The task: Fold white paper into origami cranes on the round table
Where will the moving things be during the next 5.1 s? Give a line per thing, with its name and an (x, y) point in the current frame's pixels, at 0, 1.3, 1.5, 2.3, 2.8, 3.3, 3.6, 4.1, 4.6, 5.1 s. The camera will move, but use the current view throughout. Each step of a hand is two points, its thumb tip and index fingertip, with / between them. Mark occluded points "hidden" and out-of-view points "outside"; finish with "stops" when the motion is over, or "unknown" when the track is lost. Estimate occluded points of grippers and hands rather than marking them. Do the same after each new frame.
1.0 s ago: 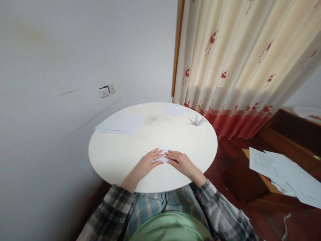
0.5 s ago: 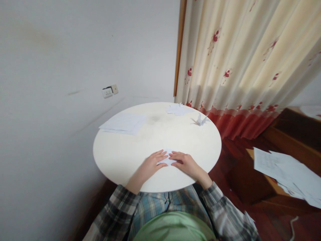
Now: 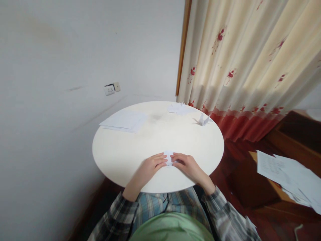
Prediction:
partly folded white origami paper: (169, 159) (167, 158) (168, 158) (168, 152) (166, 154) (166, 153) (168, 151) (168, 153) stops
left hand: (165, 164)/(169, 161) (168, 157)/(166, 155) (168, 157)/(169, 155) (162, 150)/(167, 151) (165, 153)/(167, 147) (165, 154)/(167, 148) (165, 153)/(168, 152) (165, 156)/(169, 151) (166, 160)/(170, 152) (167, 159)/(170, 155)
right hand: (173, 164)/(171, 162) (172, 155)/(171, 154) (172, 155)/(171, 156) (173, 152)/(170, 154) (174, 154)/(169, 154) (173, 154)/(170, 152) (173, 158)/(170, 157) (174, 161)/(169, 152) (172, 160)/(170, 155) (172, 157)/(171, 157)

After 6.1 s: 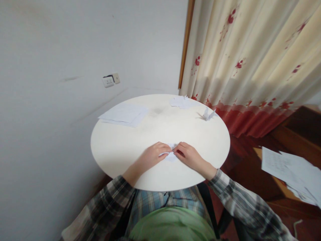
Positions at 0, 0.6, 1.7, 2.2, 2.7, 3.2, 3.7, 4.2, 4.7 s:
left hand: (169, 155)/(173, 152) (169, 157)/(174, 154) (169, 157)/(173, 154) (168, 154)/(173, 150) (165, 151)/(168, 150) (167, 155)/(169, 149) stops

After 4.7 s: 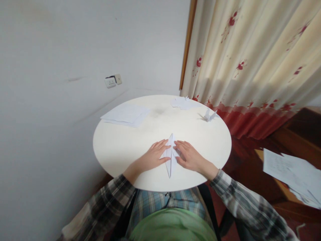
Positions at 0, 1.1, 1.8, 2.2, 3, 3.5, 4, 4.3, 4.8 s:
left hand: (169, 159)/(171, 147) (171, 158)/(173, 153) (171, 153)/(173, 153) (170, 152)/(173, 153) (168, 151)/(172, 150) (168, 151)/(172, 150) (169, 154)/(172, 149) stops

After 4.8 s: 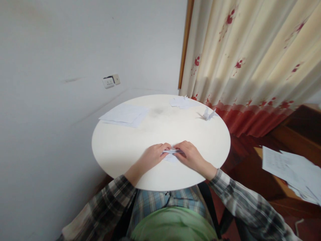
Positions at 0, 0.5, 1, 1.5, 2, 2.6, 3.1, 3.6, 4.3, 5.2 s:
partly folded white origami paper: (171, 153) (171, 153) (171, 155) (169, 155) (170, 136) (171, 135) (171, 134) (171, 132) (171, 134) (172, 126)
left hand: (168, 154)/(170, 150) (169, 153)/(171, 152) (168, 154)/(172, 152) (167, 150)/(172, 150) (171, 134)/(170, 134) (169, 132)/(169, 132) (169, 130)/(168, 131) (168, 130)/(168, 130) (171, 132)/(171, 132) (171, 129)/(168, 124)
right hand: (176, 154)/(174, 150) (175, 155)/(174, 152) (175, 154)/(174, 153) (176, 150)/(176, 151) (174, 135)/(172, 135) (173, 132)/(172, 132) (176, 130)/(173, 130) (178, 129)/(176, 128) (173, 132)/(173, 132) (180, 127)/(179, 127)

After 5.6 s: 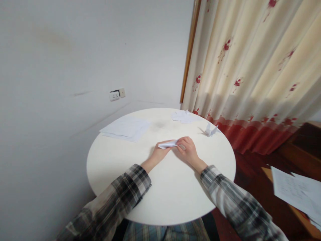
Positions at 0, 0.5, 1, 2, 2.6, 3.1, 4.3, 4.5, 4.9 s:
partly folded white origami paper: (170, 144) (172, 147) (176, 148) (171, 153) (173, 152) (172, 150) stops
left hand: (174, 146)/(175, 141) (170, 148)/(178, 145) (163, 142)/(171, 133) (172, 151)/(172, 151) (172, 157)/(174, 152) (172, 154)/(172, 155) (171, 151)/(173, 151) stops
right hand: (177, 146)/(176, 146) (179, 141)/(178, 148) (179, 145)/(179, 142) (177, 151)/(173, 152) (174, 158)/(173, 151) (174, 155)/(175, 155) (176, 151)/(174, 152) stops

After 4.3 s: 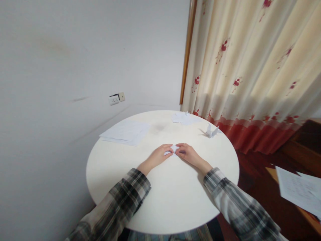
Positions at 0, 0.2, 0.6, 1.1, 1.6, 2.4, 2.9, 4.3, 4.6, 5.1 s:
left hand: (172, 154)/(173, 154) (171, 154)/(173, 154) (171, 154)/(173, 152) (171, 155)/(174, 150) (170, 154)/(173, 147) (172, 154)/(175, 153) stops

